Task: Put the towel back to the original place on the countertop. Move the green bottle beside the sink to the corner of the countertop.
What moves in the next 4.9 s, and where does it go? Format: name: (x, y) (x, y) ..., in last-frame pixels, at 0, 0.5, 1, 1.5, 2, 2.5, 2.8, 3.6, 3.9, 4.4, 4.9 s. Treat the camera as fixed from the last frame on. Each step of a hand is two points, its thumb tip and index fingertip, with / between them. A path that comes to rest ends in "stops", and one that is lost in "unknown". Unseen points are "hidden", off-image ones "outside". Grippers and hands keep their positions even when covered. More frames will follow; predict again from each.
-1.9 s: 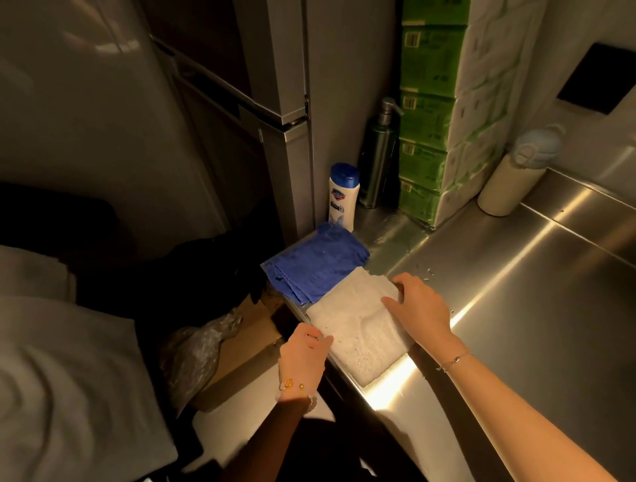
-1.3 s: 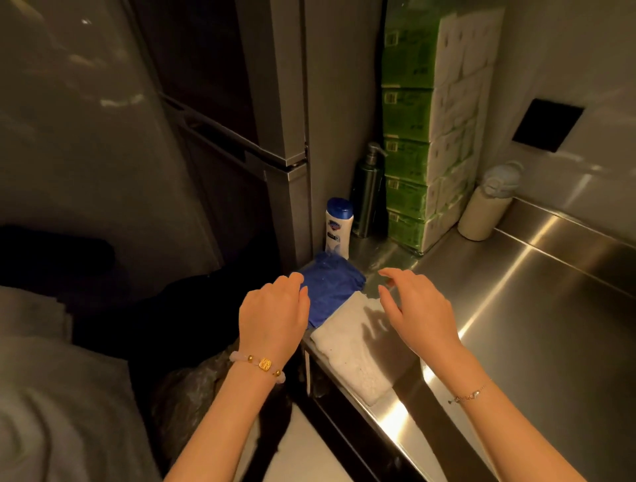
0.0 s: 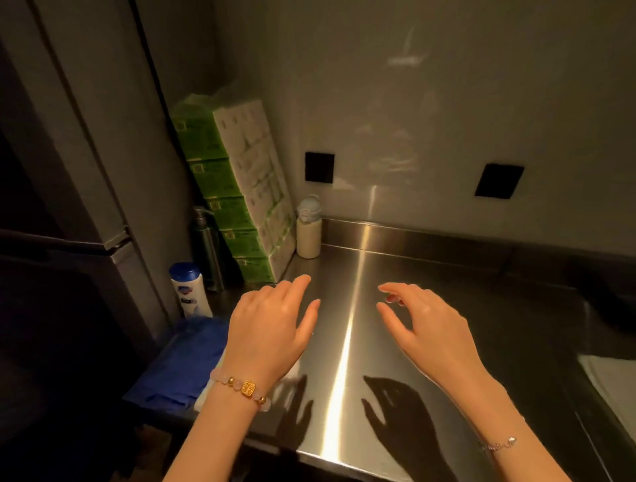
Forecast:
left hand: (317, 300)/(307, 282) (529, 295)/(511, 277) outside outside unknown
right hand: (377, 305)/(377, 287) (603, 316)/(593, 295) outside unknown

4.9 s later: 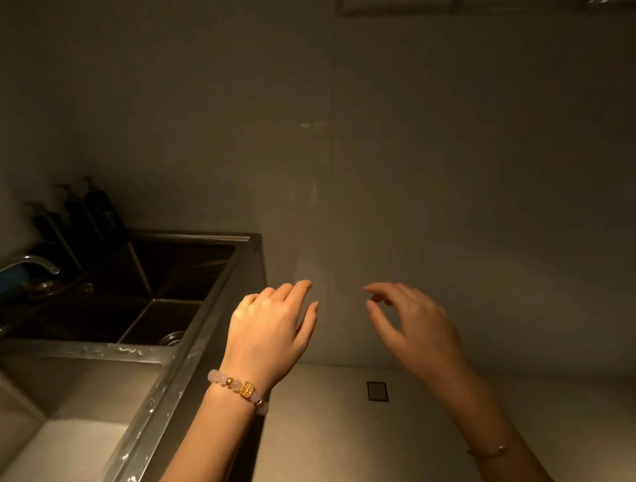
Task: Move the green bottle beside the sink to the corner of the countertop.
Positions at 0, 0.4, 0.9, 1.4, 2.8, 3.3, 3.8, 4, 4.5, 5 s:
dark green pump bottle with white lettering: (103, 214) (103, 214) (103, 214) (103, 214) (103, 214) (103, 214) (105, 212) (106, 214) (107, 211) (114, 200)
dark green pump bottle: (84, 223) (84, 223) (84, 223) (84, 223) (84, 223) (84, 223) (84, 223) (84, 223) (84, 220) (81, 207)
left hand: (318, 303)/(311, 285) (295, 237)/(289, 229) (281, 189)/(274, 190) (224, 183)/(216, 186) (126, 202)/(117, 204) (116, 210)/(109, 215) (115, 224)/(112, 230) (113, 225)/(107, 227) (100, 218)/(69, 217) (92, 201)/(68, 202)
right hand: (370, 302)/(363, 292) (332, 227)/(328, 226) (306, 183)/(299, 184) (247, 175)/(238, 179) (135, 193)/(125, 194) (114, 199)/(108, 191) (99, 213)/(96, 202) (98, 215)/(96, 206) (100, 213)/(97, 204) (106, 203)/(103, 192)

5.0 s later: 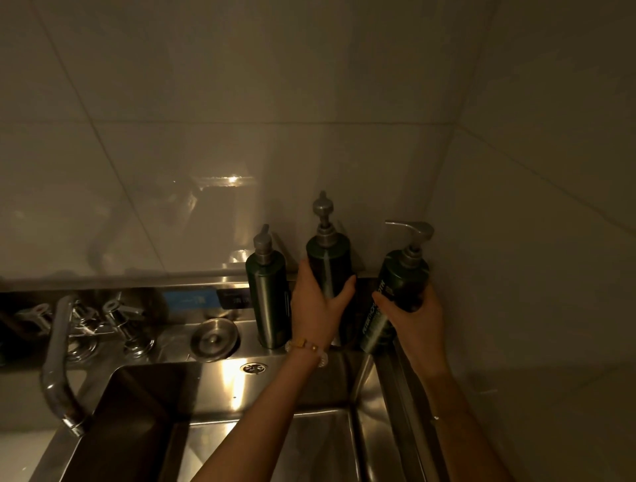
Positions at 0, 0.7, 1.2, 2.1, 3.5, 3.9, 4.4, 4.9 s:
dark green pump bottle with white lettering: (397, 295) (426, 369) outside hidden hidden hidden hidden hidden
dark green pump bottle: (330, 276) (293, 358) outside hidden hidden hidden hidden hidden
left hand: (353, 280)/(323, 254) (336, 356)/(285, 297) outside unknown
right hand: (372, 298)/(395, 271) (391, 374)/(434, 330) outside/(216, 479) unknown

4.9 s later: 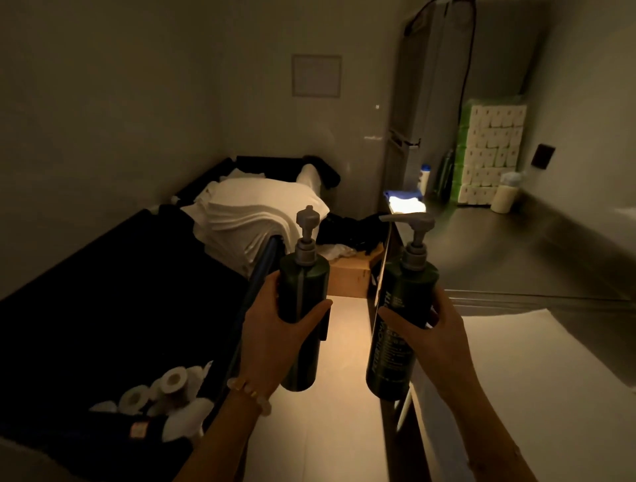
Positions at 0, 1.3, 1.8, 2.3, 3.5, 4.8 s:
dark green pump bottle with white lettering: (400, 325) (365, 170) (385, 157) (405, 157) (444, 164) (447, 170)
dark green pump bottle: (302, 318) (331, 174) (358, 160) (383, 155) (423, 166) (431, 169)
left hand: (330, 304)/(300, 273) (340, 166)/(332, 161) (367, 153)/(360, 148) (390, 149)/(389, 146) (428, 164)/(428, 158) (437, 168)/(435, 160)
right hand: (379, 314)/(405, 282) (360, 172)/(367, 160) (381, 157)/(389, 149) (402, 158)/(412, 152) (441, 165)/(454, 160) (441, 172)/(455, 168)

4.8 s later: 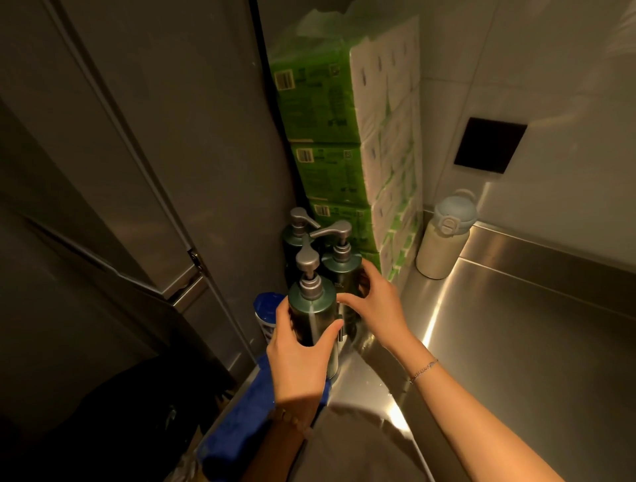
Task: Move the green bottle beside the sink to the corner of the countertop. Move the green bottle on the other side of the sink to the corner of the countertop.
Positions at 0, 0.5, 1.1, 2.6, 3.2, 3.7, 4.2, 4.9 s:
left hand: (345, 323)/(305, 289) (352, 323)/(308, 294) (327, 338)/(288, 294) outside/(568, 442) unknown
right hand: (331, 297)/(346, 258) (382, 302)/(382, 283) (407, 284)/(411, 255) outside unknown

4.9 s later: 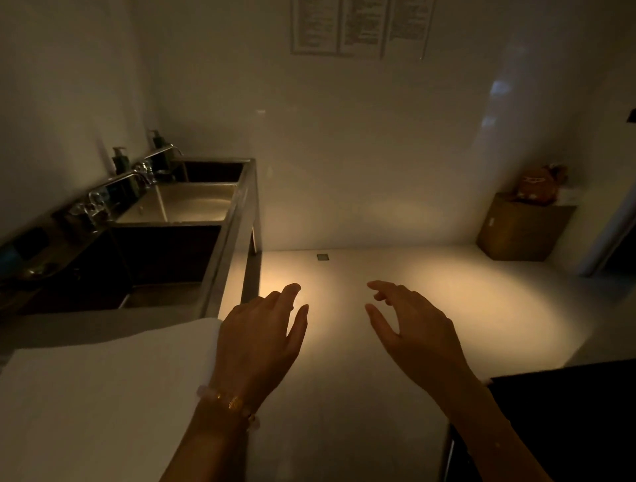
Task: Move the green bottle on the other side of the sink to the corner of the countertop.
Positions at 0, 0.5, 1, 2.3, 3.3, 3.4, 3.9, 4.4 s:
left hand: (307, 307)/(297, 295) (315, 213)/(307, 207) (307, 178)/(301, 180) (281, 139)/(277, 137) (228, 126)/(222, 128) (223, 127)/(217, 129) (208, 128)/(202, 130) (200, 136)/(196, 140)
right hand: (365, 308)/(364, 282) (344, 205)/(345, 199) (327, 179)/(327, 177) (293, 134)/(291, 134) (234, 125)/(230, 123) (228, 125)/(223, 123) (208, 128)/(202, 127) (192, 141)/(187, 141)

